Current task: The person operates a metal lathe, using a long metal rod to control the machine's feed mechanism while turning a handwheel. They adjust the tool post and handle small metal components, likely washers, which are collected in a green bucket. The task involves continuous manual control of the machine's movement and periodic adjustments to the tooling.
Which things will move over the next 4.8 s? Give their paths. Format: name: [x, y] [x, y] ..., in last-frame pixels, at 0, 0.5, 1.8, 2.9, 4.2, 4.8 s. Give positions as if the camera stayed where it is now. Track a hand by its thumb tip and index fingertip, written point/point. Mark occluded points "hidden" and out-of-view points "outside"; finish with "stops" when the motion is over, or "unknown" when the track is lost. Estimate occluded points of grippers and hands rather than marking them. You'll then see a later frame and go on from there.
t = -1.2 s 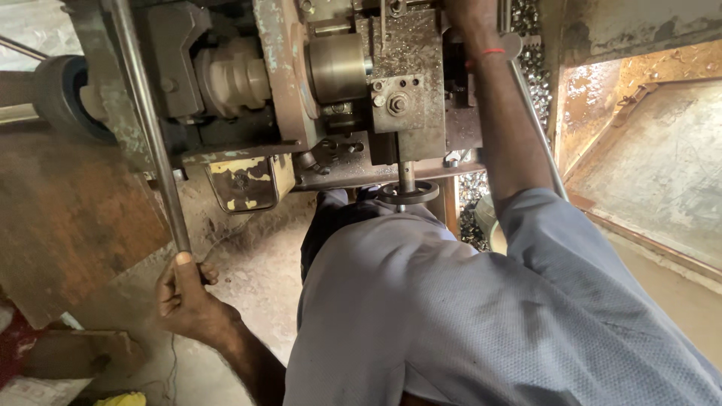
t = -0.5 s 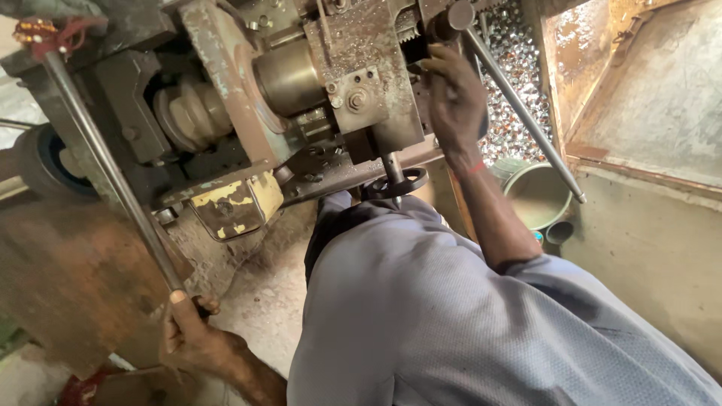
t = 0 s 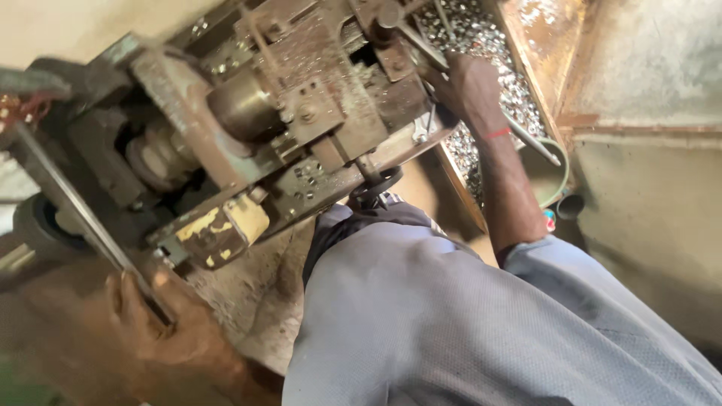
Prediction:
long steel lever with red thread: [90, 220] hidden [103, 186] [39, 245] [43, 250] [35, 287]
left hand: [150, 271]/[128, 268] outside [232, 212]/[215, 205] [127, 319]/[104, 317] [140, 324]/[121, 308] [156, 317]/[130, 302]
right hand: [418, 70]/[447, 71] [445, 86]/[459, 92] [425, 64]/[443, 55] [302, 63]/[313, 41] [259, 134]/[260, 129] [275, 105]/[273, 102]

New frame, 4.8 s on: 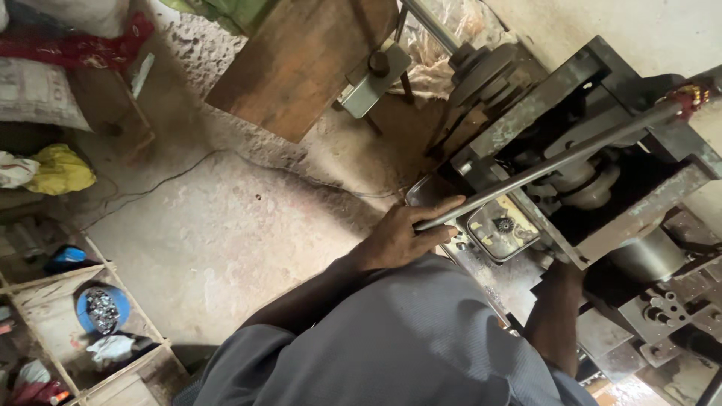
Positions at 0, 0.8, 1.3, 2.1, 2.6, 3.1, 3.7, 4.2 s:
long steel lever with red thread: [547, 167] [571, 195] [574, 184] [505, 134] [510, 116] [479, 97] [490, 89] [479, 90]
black lathe handwheel: [531, 339] [531, 339] [518, 348] [497, 330] [500, 334] [516, 340] stops
left hand: [454, 237]/[462, 197] [464, 244]/[467, 212] [444, 223]/[451, 212] [358, 181]/[382, 144] [382, 139]/[388, 131] [376, 123]/[353, 98] [376, 101]/[376, 101] [359, 104]/[362, 100]
right hand: [567, 232]/[567, 228] [487, 323]/[490, 311] [480, 352]/[481, 350] [478, 309]/[479, 309] [478, 307]/[475, 309] [478, 301]/[464, 313] [498, 331]/[499, 327] [498, 330]/[497, 333]

